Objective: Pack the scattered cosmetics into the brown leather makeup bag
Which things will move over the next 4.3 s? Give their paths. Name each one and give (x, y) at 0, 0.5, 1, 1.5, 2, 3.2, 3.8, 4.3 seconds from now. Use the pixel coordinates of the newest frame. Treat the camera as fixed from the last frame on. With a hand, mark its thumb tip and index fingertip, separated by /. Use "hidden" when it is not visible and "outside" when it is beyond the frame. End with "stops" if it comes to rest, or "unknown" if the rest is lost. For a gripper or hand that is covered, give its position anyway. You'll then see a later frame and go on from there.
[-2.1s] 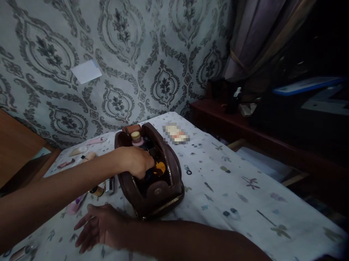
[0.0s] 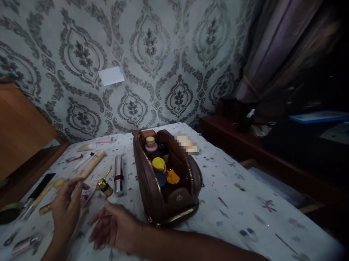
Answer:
left hand: (83, 182)/(83, 181) (67, 180)/(70, 179) (84, 185)/(87, 182) (98, 189)/(102, 182) (82, 172)/(80, 169) (100, 177)/(105, 178) (100, 178)/(105, 178) (90, 185)/(87, 182)

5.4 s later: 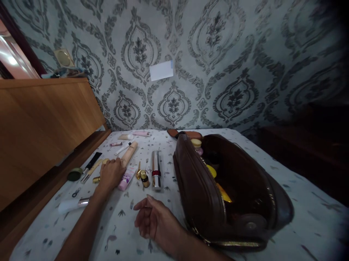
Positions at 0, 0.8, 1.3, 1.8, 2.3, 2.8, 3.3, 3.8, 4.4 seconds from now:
left hand: (124, 166)/(120, 165) (122, 150)/(123, 149) (135, 136)/(135, 130) (151, 138)/(151, 134) (145, 139)/(148, 141) (131, 139)/(131, 141) (134, 159)/(128, 151) (131, 158)/(128, 153) (131, 158)/(128, 155)

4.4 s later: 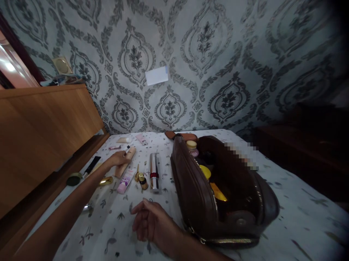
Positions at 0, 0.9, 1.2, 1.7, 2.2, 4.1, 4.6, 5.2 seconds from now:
shiny gold tube: (105, 181) (105, 181) (105, 181) (105, 181) (106, 182) hidden hidden (240, 164)
left hand: (130, 161)/(127, 158) (130, 164)/(125, 158) (120, 161)/(119, 162) (103, 178)/(105, 177) (104, 182)/(108, 180) unknown
right hand: (146, 194)/(133, 212) (145, 197)/(132, 214) (144, 199)/(132, 214) (142, 201)/(132, 216) (142, 201)/(132, 216) (146, 188)/(130, 208) (147, 187)/(131, 211) (145, 198)/(133, 213)

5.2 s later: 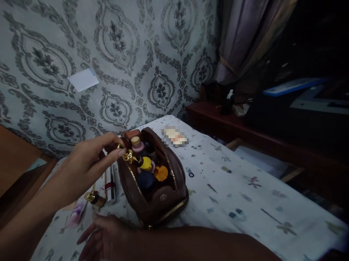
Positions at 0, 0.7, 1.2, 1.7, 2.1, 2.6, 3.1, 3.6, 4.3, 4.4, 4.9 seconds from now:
shiny gold tube: (128, 155) (141, 148) (151, 156) (153, 160) (157, 165) (157, 164) (156, 163) stops
left hand: (124, 149)/(122, 152) (137, 146)/(140, 145) (149, 148)/(146, 149) (147, 154)/(148, 151) (148, 155)/(150, 156) (150, 155)/(151, 154) (147, 153)/(150, 155) (141, 153)/(149, 156) (137, 145)/(149, 150) (129, 142)/(141, 148) (65, 175)/(72, 169)
right hand: (100, 216)/(78, 244) (100, 217)/(79, 245) (94, 214)/(77, 247) (97, 219)/(77, 247) (93, 215)/(76, 248) (92, 216)/(77, 248) (95, 220)/(78, 249) (99, 218)/(79, 247) (92, 215)/(77, 249) (94, 216)/(78, 248) (93, 212)/(79, 242)

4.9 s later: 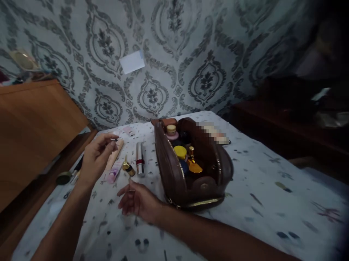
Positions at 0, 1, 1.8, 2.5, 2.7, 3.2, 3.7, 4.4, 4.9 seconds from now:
small cream jar with beige lid: hidden (86, 164) (86, 164) (86, 164) (86, 164) (86, 164) (86, 164) (95, 187) (101, 189)
left hand: (118, 141)/(120, 138) (115, 174)/(115, 161) (107, 180)/(108, 168) (105, 174)/(105, 172) (92, 168)/(94, 163) (90, 165)/(94, 161) (91, 166)/(92, 161) (104, 193)/(113, 176) (110, 197)/(118, 182)
right hand: (126, 178)/(116, 196) (125, 177)/(117, 194) (123, 179)/(117, 194) (122, 179)/(117, 193) (122, 180)/(117, 194) (123, 180)/(118, 194) (122, 183)/(117, 195) (119, 185)/(116, 192) (117, 189)/(116, 192)

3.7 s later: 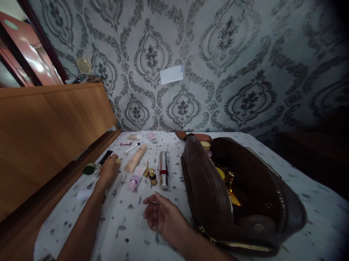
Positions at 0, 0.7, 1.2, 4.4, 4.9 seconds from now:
small cream jar with beige lid: (118, 161) (142, 191) (145, 195) (216, 156) (214, 157)
left hand: (118, 163)/(119, 158) (138, 198)/(145, 182) (143, 204)/(149, 189) (215, 160)/(217, 153) unknown

